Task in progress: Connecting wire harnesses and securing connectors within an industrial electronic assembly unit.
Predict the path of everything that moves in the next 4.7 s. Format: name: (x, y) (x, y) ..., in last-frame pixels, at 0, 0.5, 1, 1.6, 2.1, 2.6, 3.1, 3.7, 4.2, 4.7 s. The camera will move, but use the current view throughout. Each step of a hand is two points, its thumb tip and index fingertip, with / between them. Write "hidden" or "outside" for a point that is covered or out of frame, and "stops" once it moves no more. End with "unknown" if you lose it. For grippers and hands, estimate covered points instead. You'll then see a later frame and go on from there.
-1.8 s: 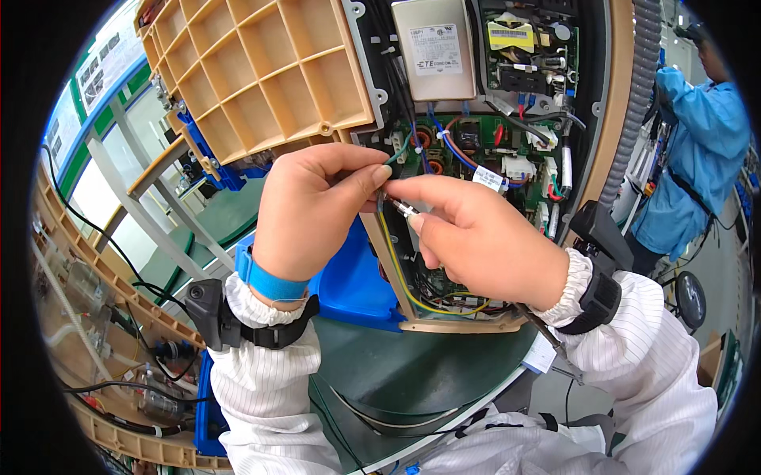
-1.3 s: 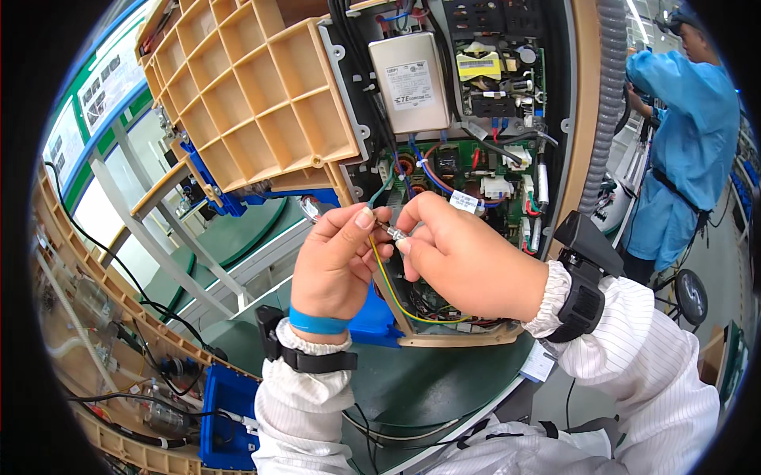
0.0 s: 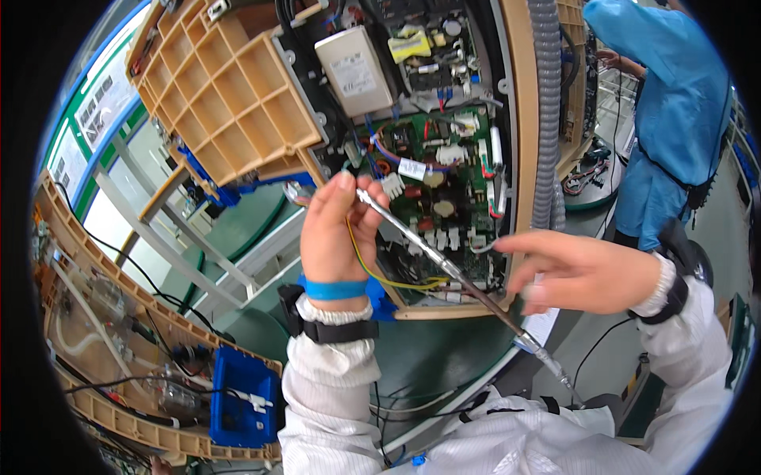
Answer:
flexible-shaft T-handle driver: (468, 286) (433, 300) (473, 276) (474, 223) (475, 205) (475, 199) (472, 210) (472, 194) (483, 178) (481, 170)
yellow-green ground wire: (372, 274) (392, 246) (397, 243) (409, 207) (404, 206) (404, 199) (407, 202) (411, 197) (421, 193) (422, 196)
left hand: (344, 179)/(354, 177) (327, 162)/(335, 158) (327, 164)/(335, 164) (327, 153)/(335, 153) (328, 160)/(335, 152) (328, 160)/(333, 154) (329, 163)/(337, 149) (334, 158)/(336, 151) (336, 160)/(344, 149) (334, 158)/(342, 147)
right hand: (530, 291)/(504, 248) (534, 444)/(526, 371) (583, 363)/(570, 346) (595, 308)/(580, 272) (582, 279)/(566, 259) (578, 270)/(560, 255) (568, 279)/(550, 265) (580, 254)/(561, 242) (599, 212)/(578, 201) (605, 196)/(585, 184)

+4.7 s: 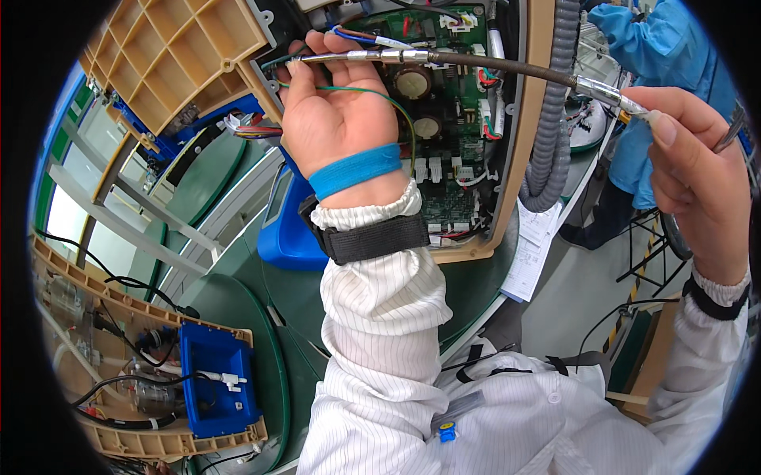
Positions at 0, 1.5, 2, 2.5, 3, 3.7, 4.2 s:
flexible-shaft T-handle driver: (493, 64) (492, 53) (485, 51) (487, 45) (482, 50) (484, 39) (485, 51)
yellow-green ground wire: (402, 110) (407, 112) (406, 111) (406, 109) (405, 110) (399, 126) (381, 121)
left hand: (288, 68)/(299, 52) (286, 73)/(298, 55) (287, 70)/(298, 54) (285, 66)/(299, 52) (286, 70)/(298, 54) (296, 86)/(305, 70) (307, 110)/(268, 83)
right hand: (654, 116)/(621, 102) (640, 105)/(609, 86) (644, 109)/(616, 82) (645, 102)/(609, 86) (642, 98)/(608, 84) (636, 86)/(604, 80) (638, 84)/(609, 80)

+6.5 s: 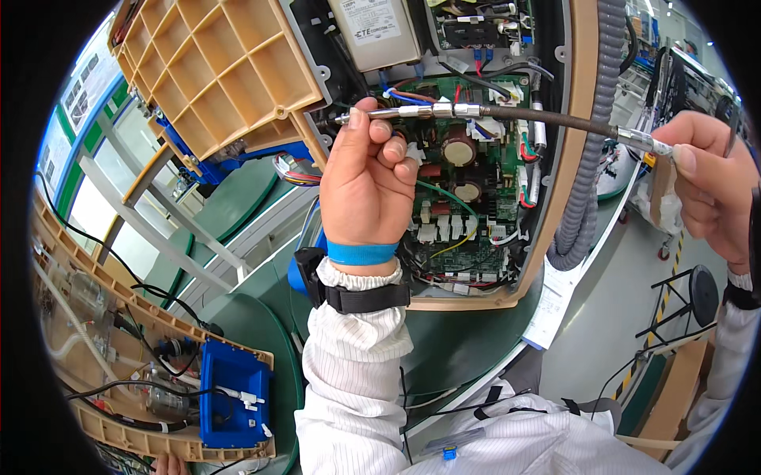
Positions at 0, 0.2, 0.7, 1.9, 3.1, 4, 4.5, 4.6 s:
flexible-shaft T-handle driver: (529, 115) (527, 129) (510, 114) (526, 107) (526, 108) (529, 121) (521, 109) (522, 106)
left hand: (349, 118)/(369, 102) (352, 118)/(371, 106) (342, 112)/(362, 106) (352, 106)/(364, 116) (347, 105)/(369, 115) (342, 106)/(365, 115) (340, 111)/(367, 106) (340, 113)/(364, 108)
right hand: (687, 152)/(655, 135) (670, 171)/(652, 140) (644, 142)/(633, 149) (691, 119)/(668, 104) (679, 158)/(673, 130) (689, 209)/(645, 199) (662, 160)/(659, 151) (657, 153)/(655, 143)

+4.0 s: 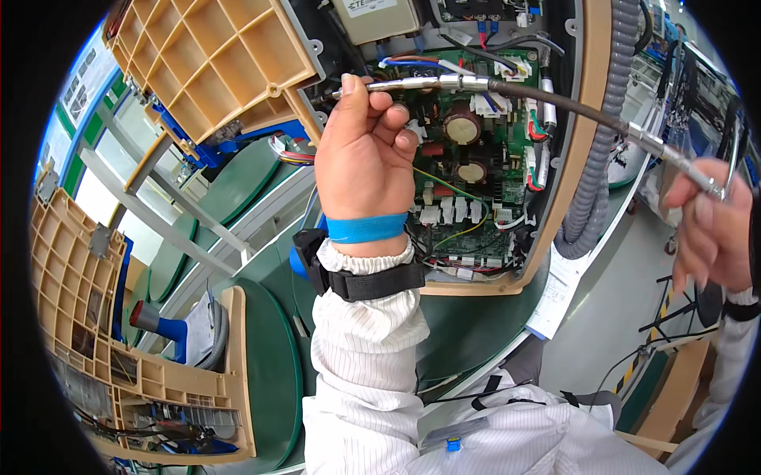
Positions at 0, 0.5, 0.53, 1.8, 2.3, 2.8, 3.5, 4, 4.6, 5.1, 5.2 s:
flexible-shaft T-handle driver: (541, 97) (533, 84) (533, 82) (539, 90) (535, 86) (544, 88) (534, 99) (505, 177) (467, 225) (488, 215) (491, 208)
yellow-green ground wire: (428, 175) (428, 175) (428, 175) (428, 175) (428, 175) (428, 175) (428, 175) (428, 175) (428, 175) (401, 214) (398, 216)
left hand: (339, 81)/(364, 90) (336, 86)/(365, 81) (336, 88)/(362, 83) (340, 80)/(368, 95) (336, 79)/(369, 99) (334, 81)/(371, 92) (358, 165)/(334, 122) (355, 170)/(334, 128) (370, 170)/(345, 133) (366, 175)/(343, 139) (364, 172)/(340, 136)
right hand: (707, 205)/(662, 190) (680, 150)/(677, 140) (675, 142)/(673, 132) (723, 174)/(710, 118) (703, 165)/(695, 128) (704, 167)/(699, 150) (707, 177)/(697, 136) (667, 129)/(664, 169) (634, 188)/(617, 219) (649, 217)/(627, 241) (655, 225)/(633, 247)

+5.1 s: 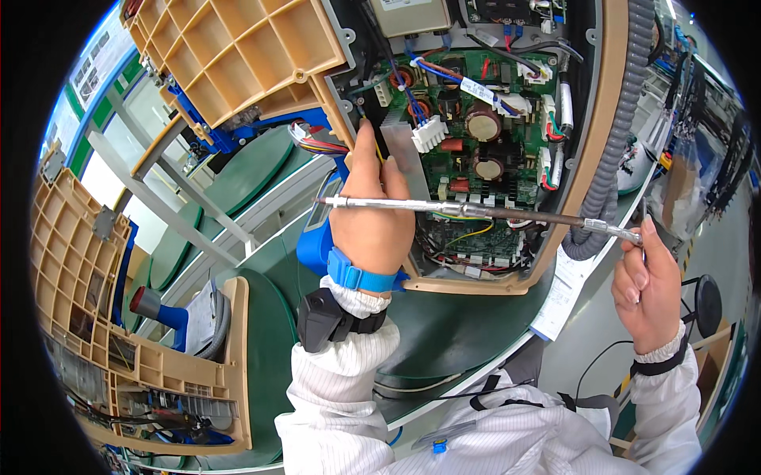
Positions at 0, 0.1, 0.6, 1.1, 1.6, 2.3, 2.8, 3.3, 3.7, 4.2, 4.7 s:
flexible-shaft T-handle driver: (499, 213) (503, 206) (507, 283) (490, 315) (523, 214) (563, 239) (549, 211) (503, 173) (545, 264) (563, 305) (577, 318)
yellow-green ground wire: (419, 205) (417, 206) (416, 202) (415, 202) (423, 197) (433, 202) (412, 214) (455, 303) (498, 304) (516, 353) (534, 304)
left hand: (384, 167)/(363, 131) (383, 164)/(361, 128) (387, 156)/(365, 129) (386, 156)/(366, 129) (404, 154)/(370, 125) (375, 145)/(377, 114) (383, 163)/(371, 126) (435, 248)/(418, 191) (339, 267)/(342, 211) (332, 394)/(333, 386) (342, 408)/(339, 397)
right hand: (654, 220)/(632, 242) (659, 228)/(638, 249) (632, 338)/(613, 322) (560, 341)/(512, 311) (525, 214)/(502, 196) (539, 192)/(521, 166) (526, 220)/(512, 192) (454, 180)/(439, 152) (494, 205)/(480, 191) (566, 256)/(540, 244) (551, 330)/(549, 327)

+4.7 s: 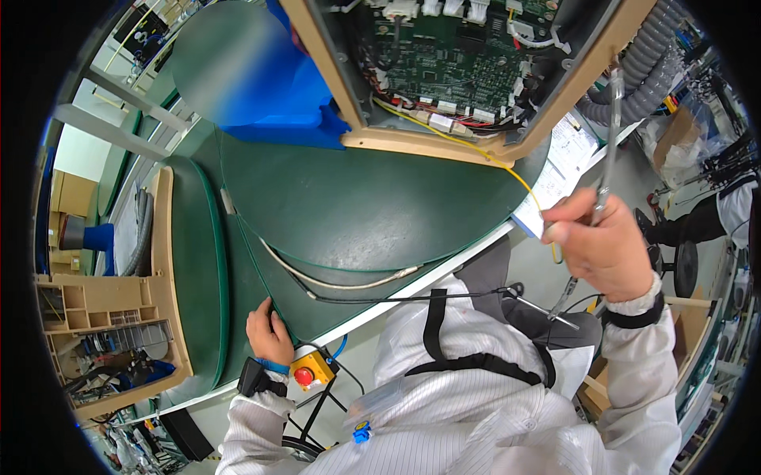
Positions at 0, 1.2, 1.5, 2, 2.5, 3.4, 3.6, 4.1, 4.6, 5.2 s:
flexible-shaft T-handle driver: (597, 220) (498, 211) (492, 203) (502, 186) (503, 188) (492, 212) (484, 210) (501, 199) (513, 180) (488, 187)
yellow-green ground wire: (527, 186) (425, 130) (478, 163) (511, 217) (510, 212) (496, 164) (502, 164) (496, 157) (492, 147) (502, 157)
left hand: (273, 315)/(268, 301) (250, 330)/(249, 326) (246, 330)/(244, 325) (241, 326)/(238, 320) unknown
right hand: (558, 229)/(553, 224) (477, 216)/(475, 217) (476, 212)/(475, 212) (493, 196)/(487, 198) (491, 190)/(486, 191) (473, 226)/(471, 224) (467, 227)/(465, 226) (483, 219)/(481, 214) (495, 214)/(493, 207) (478, 213)/(477, 210)

